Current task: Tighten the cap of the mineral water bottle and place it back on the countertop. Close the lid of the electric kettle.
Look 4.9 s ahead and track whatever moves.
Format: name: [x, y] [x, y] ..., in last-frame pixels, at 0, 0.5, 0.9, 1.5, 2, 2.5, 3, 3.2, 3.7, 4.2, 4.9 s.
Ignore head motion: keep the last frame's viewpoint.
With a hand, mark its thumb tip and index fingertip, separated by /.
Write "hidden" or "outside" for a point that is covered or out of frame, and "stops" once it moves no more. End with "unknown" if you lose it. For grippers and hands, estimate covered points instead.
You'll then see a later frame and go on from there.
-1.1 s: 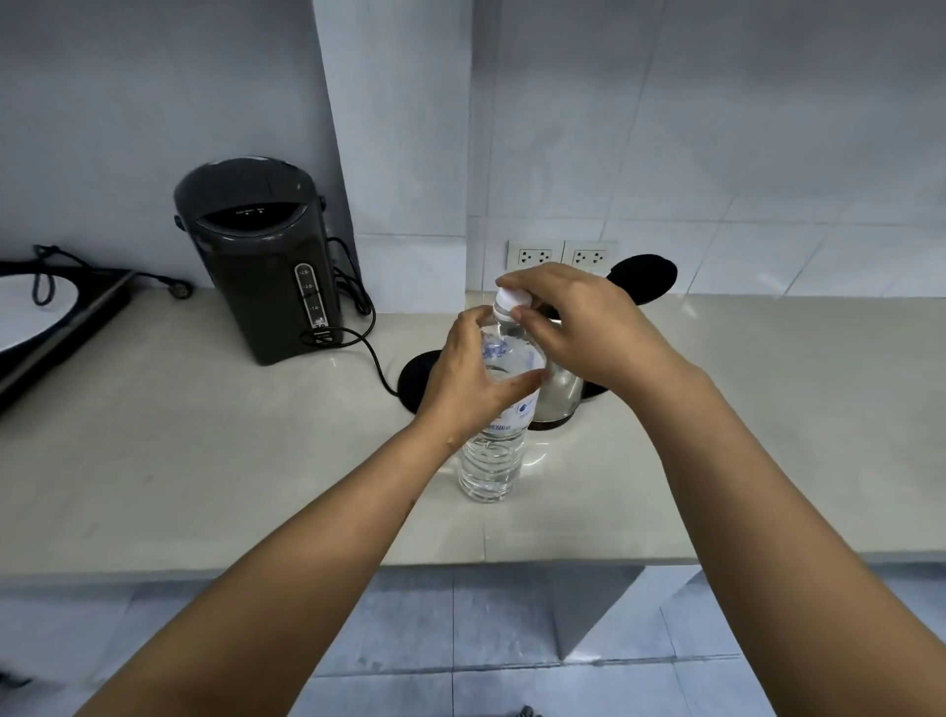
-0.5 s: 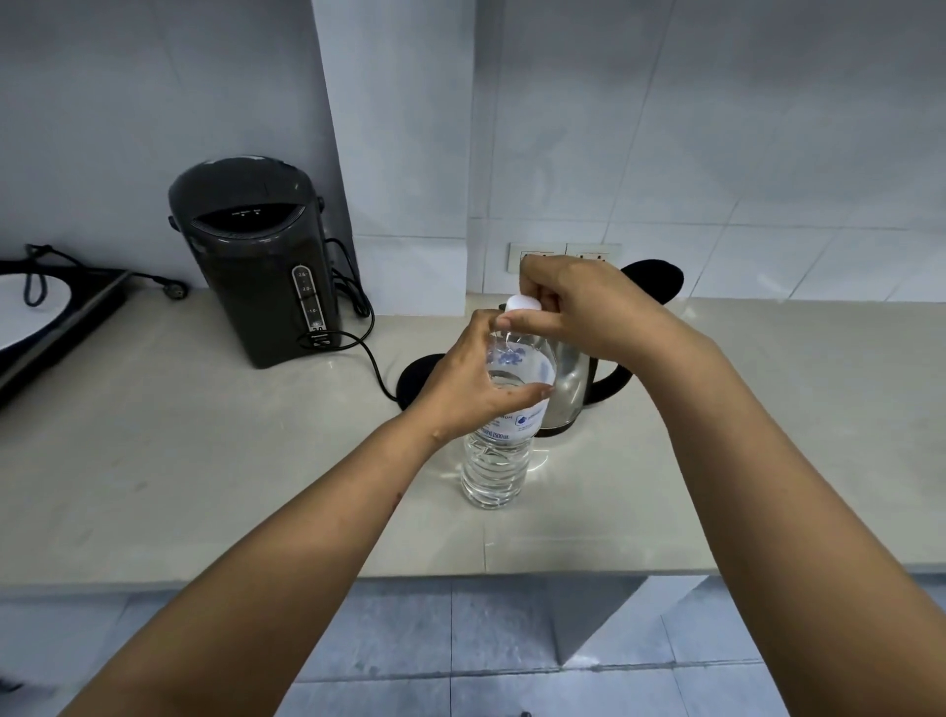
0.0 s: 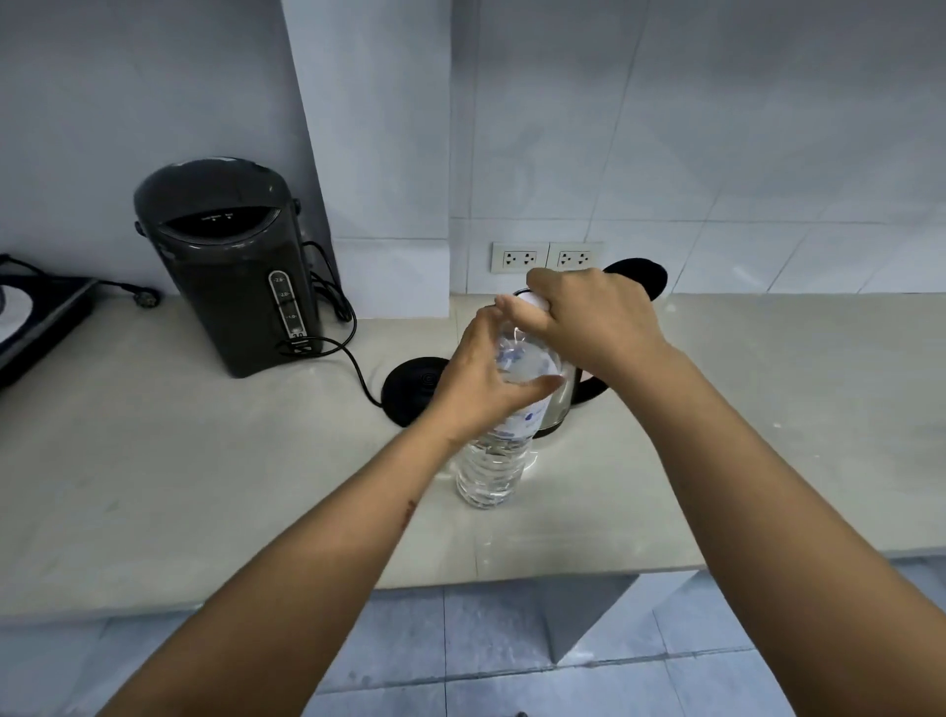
clear plastic water bottle with white cap: [507, 411] [515, 409] [513, 414] [515, 413] [578, 426] [715, 368] [727, 329] stops
steel electric kettle with black lid and handle: [560, 384] [560, 384] [560, 384] [560, 384] [560, 384] [560, 384] [560, 384] [560, 384] [560, 384] [560, 384] [554, 344]
left hand: [565, 378]/[520, 314] [570, 370]/[507, 309] [546, 414]/[479, 336] [522, 443]/[464, 359] [574, 471]/[538, 387] [705, 444]/[676, 366] [731, 384]/[700, 326] [734, 382]/[704, 324] [736, 382]/[707, 329] [673, 404]/[651, 346] [532, 333]/[497, 294]
right hand: [499, 294]/[549, 306] [507, 282]/[537, 306] [497, 298]/[537, 318] [503, 330]/[515, 332] [605, 340]/[614, 332] [749, 286]/[753, 285] [761, 254]/[764, 257] [765, 254]/[772, 254] [756, 291]/[802, 254] [687, 315]/[721, 275] [594, 278]/[614, 227]

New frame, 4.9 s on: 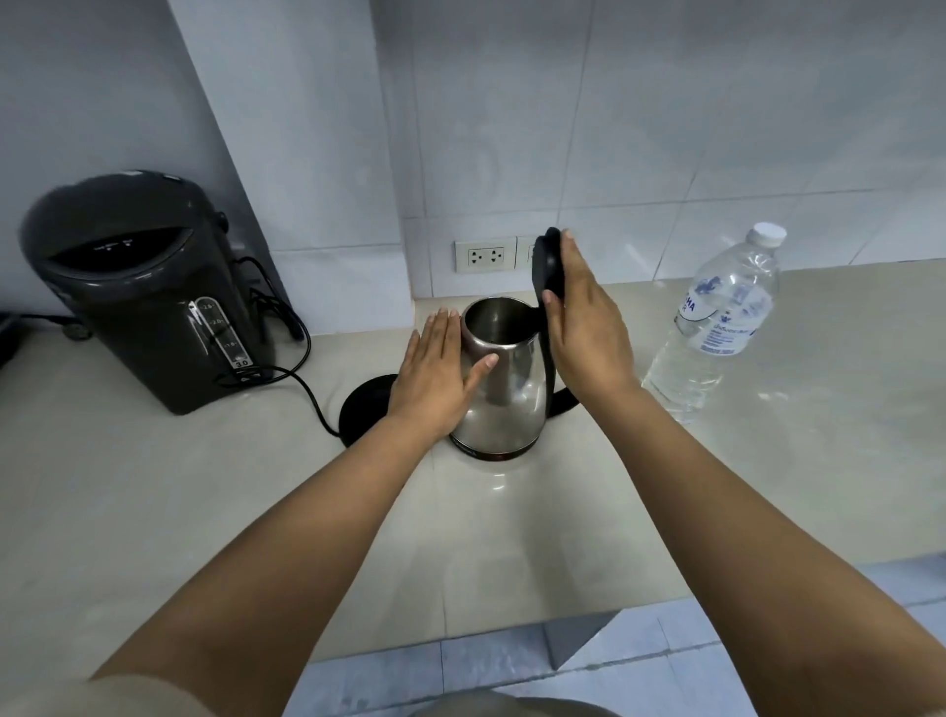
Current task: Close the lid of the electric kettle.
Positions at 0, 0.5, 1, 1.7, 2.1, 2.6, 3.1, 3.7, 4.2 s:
steel electric kettle with black lid and handle: [501, 381] [498, 385] [502, 382] [513, 390] [513, 393] [474, 347] [385, 365] [381, 370] [381, 372]
left hand: [489, 354]/[449, 310] [498, 361]/[450, 312] [508, 348]/[465, 291] [535, 349]/[499, 295] [536, 351]/[503, 297] [497, 303]/[463, 247] [401, 314]/[364, 266] [400, 333]/[353, 279] [403, 341]/[356, 279]
right hand: [552, 289]/[570, 229] [503, 329]/[493, 285] [525, 322]/[537, 275] [578, 370]/[590, 362] [588, 377]/[598, 366] [549, 333]/[561, 323] [457, 333]/[467, 319] [453, 328]/[456, 302] [447, 347]/[459, 287]

